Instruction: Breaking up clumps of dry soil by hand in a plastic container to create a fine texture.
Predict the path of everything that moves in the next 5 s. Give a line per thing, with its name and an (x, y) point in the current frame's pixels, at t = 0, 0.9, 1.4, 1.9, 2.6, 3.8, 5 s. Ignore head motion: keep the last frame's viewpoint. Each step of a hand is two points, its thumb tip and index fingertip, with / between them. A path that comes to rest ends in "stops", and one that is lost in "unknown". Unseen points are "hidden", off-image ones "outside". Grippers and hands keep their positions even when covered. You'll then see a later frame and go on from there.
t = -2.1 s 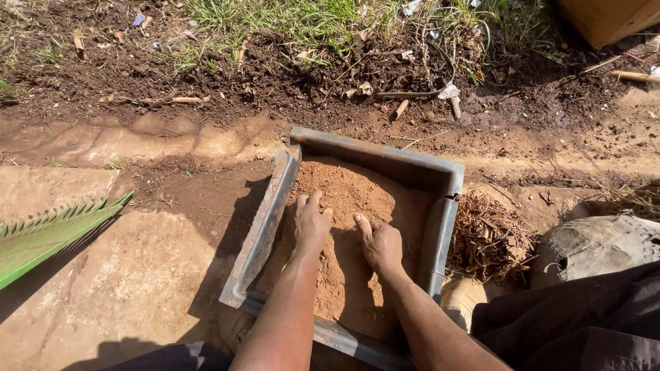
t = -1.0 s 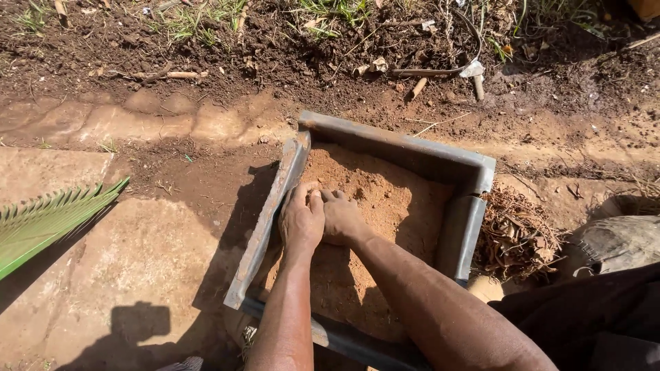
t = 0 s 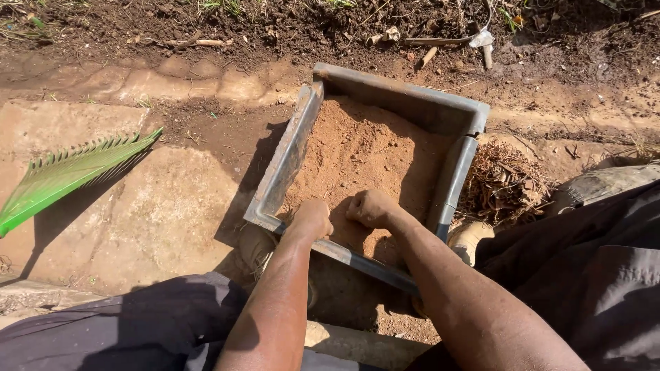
dry reddish-brown soil: (363, 175) (359, 178) (363, 179) (365, 178) (363, 178) (374, 183) (362, 173)
left hand: (329, 236)/(322, 225) (305, 196)/(312, 197) (312, 191)/(316, 201) (314, 193)/(318, 202) (315, 195)/(318, 202) (317, 195)/(319, 201) (304, 192)/(308, 184)
right hand: (352, 214)/(356, 215) (380, 175)/(398, 190) (386, 151)/(395, 148) (390, 148)/(396, 152) (383, 130)/(397, 143) (354, 148)/(355, 140) (320, 203)/(326, 207)

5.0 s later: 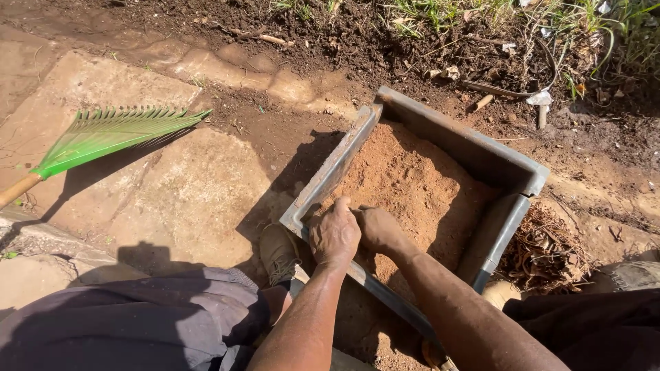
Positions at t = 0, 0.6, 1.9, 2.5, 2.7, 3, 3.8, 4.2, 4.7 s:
dry reddish-brown soil: (404, 201) (409, 204) (400, 212) (408, 202) (406, 202) (395, 203) (396, 212) (406, 212) (413, 208)
left hand: (343, 208)/(348, 200) (345, 204)/(348, 199) (340, 208)/(336, 203) (341, 207)/(342, 207) (339, 206)/(340, 208) (335, 205)/(337, 206) (343, 210)/(342, 208) (345, 211)/(343, 212) (343, 207)/(343, 198)
right hand: (354, 221)/(357, 225) (369, 241)/(369, 225) (407, 180)/(402, 161) (369, 251)/(384, 210) (390, 273)/(376, 236) (430, 235)/(420, 227) (421, 203)/(461, 195) (383, 172)/(395, 149) (351, 191)/(358, 163)

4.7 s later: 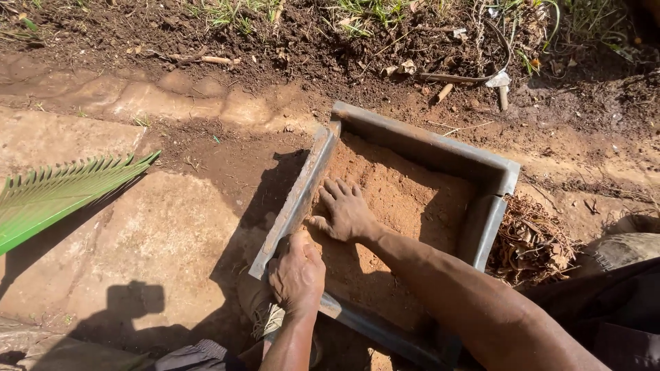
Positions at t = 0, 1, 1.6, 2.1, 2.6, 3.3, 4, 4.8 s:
left hand: (306, 246)/(304, 235) (311, 233)/(305, 241) (310, 233)/(304, 245) (313, 234)/(307, 247) (314, 237)/(305, 243) (314, 235)/(307, 248) (310, 236)/(305, 244) (304, 240)/(304, 236)
right hand: (315, 220)/(318, 186) (379, 304)/(380, 301) (406, 276)/(408, 263) (348, 231)/(373, 197) (389, 196)/(411, 179) (386, 213)/(387, 208) (383, 224)/(397, 226) (381, 209)/(384, 218)

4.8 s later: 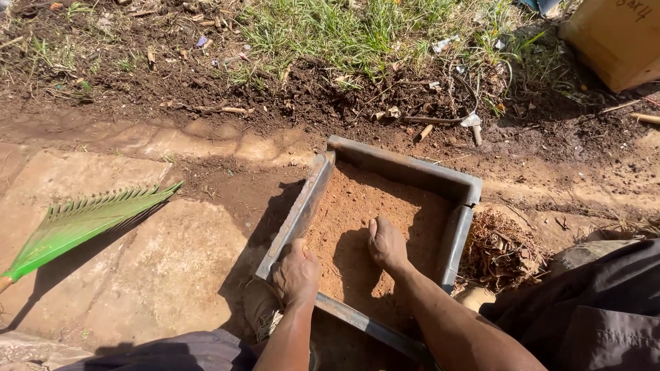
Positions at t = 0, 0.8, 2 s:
grey square plastic container: (371, 245) (371, 245) (356, 235)
dry reddish-brown soil: (369, 242) (368, 240) (348, 235)
left hand: (305, 248)/(305, 246) (309, 248)/(309, 247) (286, 227)/(265, 215)
right hand: (371, 222)/(375, 232) (391, 235)/(394, 236) (423, 235)/(440, 234)

